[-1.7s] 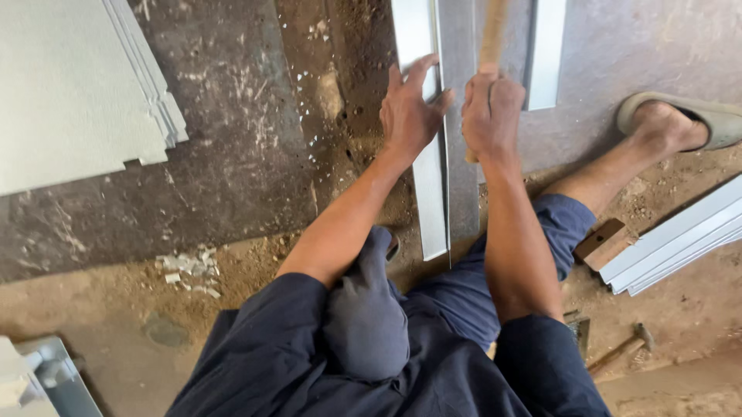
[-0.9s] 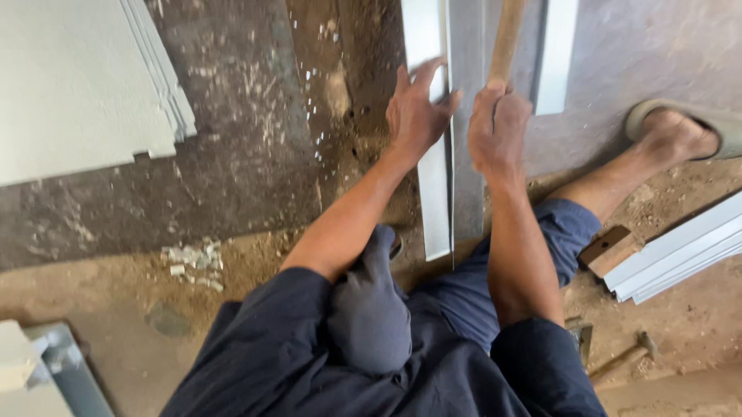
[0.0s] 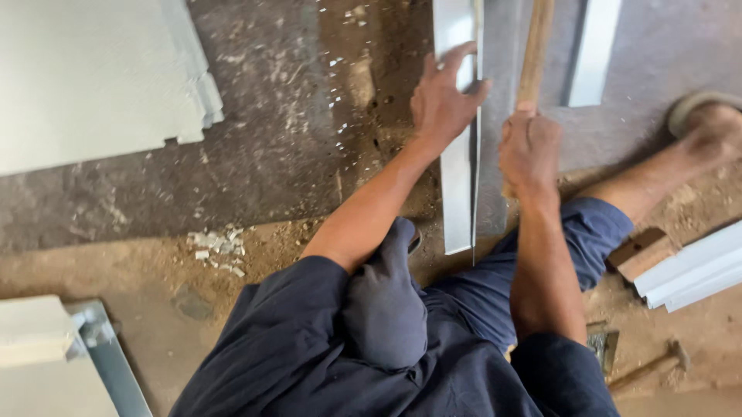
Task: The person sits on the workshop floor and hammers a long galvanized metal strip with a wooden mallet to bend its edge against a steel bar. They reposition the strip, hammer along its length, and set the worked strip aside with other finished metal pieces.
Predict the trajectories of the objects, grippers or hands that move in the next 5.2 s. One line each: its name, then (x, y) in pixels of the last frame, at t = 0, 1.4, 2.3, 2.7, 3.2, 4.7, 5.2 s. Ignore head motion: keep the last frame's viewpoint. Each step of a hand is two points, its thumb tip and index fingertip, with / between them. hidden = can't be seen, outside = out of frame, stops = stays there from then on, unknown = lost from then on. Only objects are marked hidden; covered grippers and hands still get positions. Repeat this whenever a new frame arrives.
long galvanized metal strip: (459, 122) (463, 96) (460, 104) (461, 106) (438, 112) hidden (443, 144)
wooden mallet: (537, 49) (539, 12) (565, 11) (529, 40) (492, 79) (497, 191) (521, 160)
left hand: (487, 87)/(473, 46) (492, 73)/(480, 31) (490, 72)/(474, 33) (470, 62)/(426, 18) (425, 54)/(414, 23) unknown
right hand: (524, 110)/(507, 142) (532, 36)/(508, 75) (544, 41)/(521, 76) (512, 137)/(512, 167) (484, 131)/(488, 168) (487, 257)/(480, 263) (494, 218)/(485, 234)

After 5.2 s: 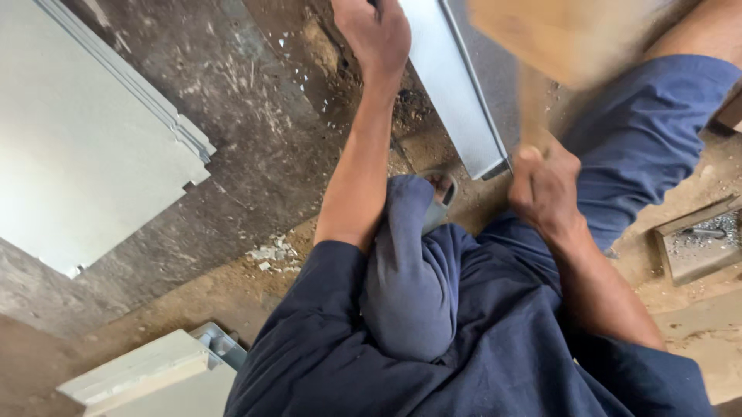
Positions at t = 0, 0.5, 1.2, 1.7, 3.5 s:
long galvanized metal strip: (444, 70) (442, 54) (430, 38) (443, 19) hidden
wooden mallet: (543, 52) (531, 4) outside outside (539, 92)
right hand: (527, 139)/(523, 159) (510, 79)/(513, 108) outside/(484, 49) (521, 31)/(527, 74) (560, 180)/(559, 190)

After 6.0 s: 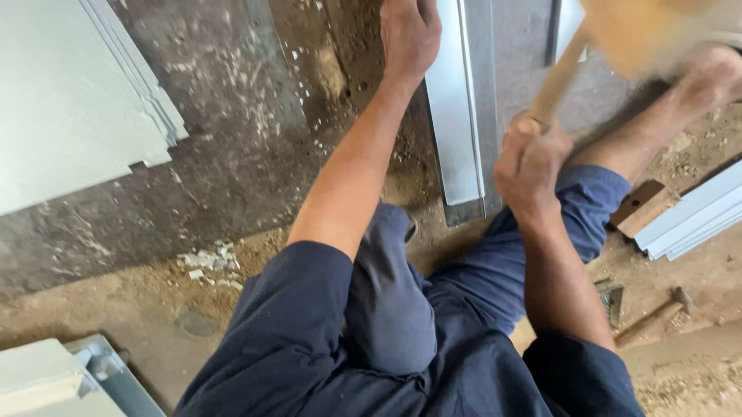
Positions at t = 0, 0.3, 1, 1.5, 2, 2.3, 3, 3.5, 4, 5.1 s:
long galvanized metal strip: (452, 87) (451, 83) (447, 52) (444, 47) (408, 5) outside (358, 0) (373, 123) (356, 142) (347, 116)
wooden mallet: (603, 41) (546, 12) outside outside (540, 132) (520, 216) stops
small hammer with pale wooden handle: hidden hidden hidden hidden (539, 344) (539, 344) (539, 344) (556, 347) (501, 233) (516, 216)
left hand: outside outside outside outside outside (378, 42)/outside (290, 79)/(281, 79) (317, 160)/(308, 146) (298, 179)/(307, 157) (280, 168)/(280, 141)
right hand: (515, 117)/(515, 139) (514, 83)/(510, 111) (516, 0)/(507, 49) outside/(499, 15) (472, 177)/(468, 198) (554, 222)/(553, 221) (468, 303)/(475, 313) (510, 326)/(504, 338) (465, 230)/(470, 244) (466, 212)/(474, 220)

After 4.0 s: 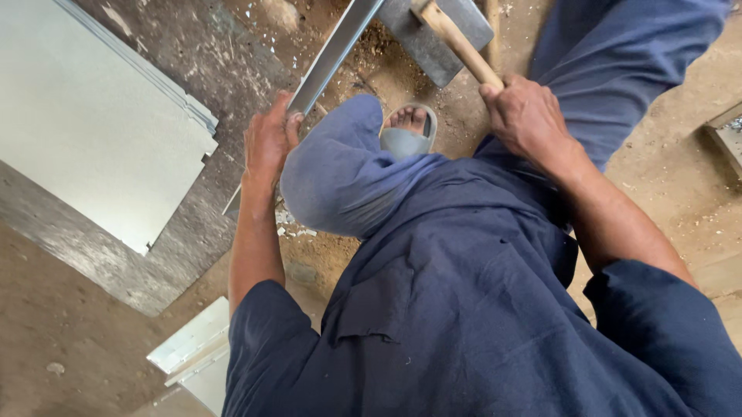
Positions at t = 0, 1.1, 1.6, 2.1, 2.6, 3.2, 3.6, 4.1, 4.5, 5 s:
long galvanized metal strip: (330, 58) (324, 41) (322, 45) (320, 42) (320, 44) (322, 33) (317, 43) (339, 25) outside outside
small hammer with pale wooden handle: (464, 49) (455, 12) (465, 11) (468, 12) (472, 15) (457, 7) (463, 23) (458, 35) (460, 38) (446, 32)
left hand: (297, 115)/(295, 92) (288, 116)/(280, 93) (290, 113)/(280, 90) (290, 111)/(279, 85) (292, 101)/(279, 74) (296, 90)/(284, 66) (295, 87)/(285, 65) (331, 11)/(311, 1) (286, 102)/(250, 93) (291, 48)/(298, 48)
right hand: (486, 89)/(508, 106) (459, 62)/(485, 70) (464, 49)/(490, 61) (466, 47)/(485, 57) (469, 43)/(483, 47) (463, 49)/(473, 56) (455, 44)/(468, 51) (474, 83)/(489, 101) (470, 88)/(484, 109) (452, 76)/(470, 101)

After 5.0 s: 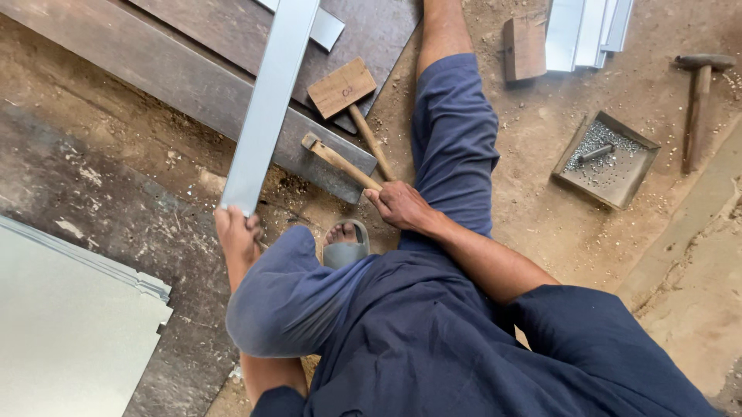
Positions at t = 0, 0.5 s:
long galvanized metal strip: (274, 87) (268, 60)
left hand: (231, 209)/(237, 207) (233, 184)/(239, 182)

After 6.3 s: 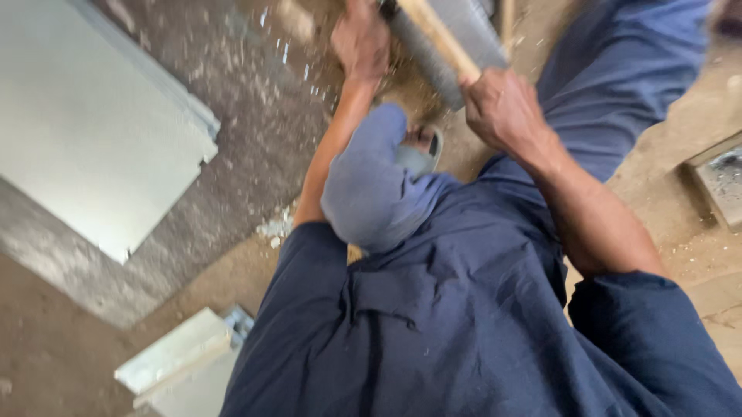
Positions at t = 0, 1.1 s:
small hammer with pale wooden handle: (441, 41) (625, 196)
left hand: outside (347, 16)/(345, 32)
right hand: (461, 82)/(483, 106) (476, 81)/(483, 69)

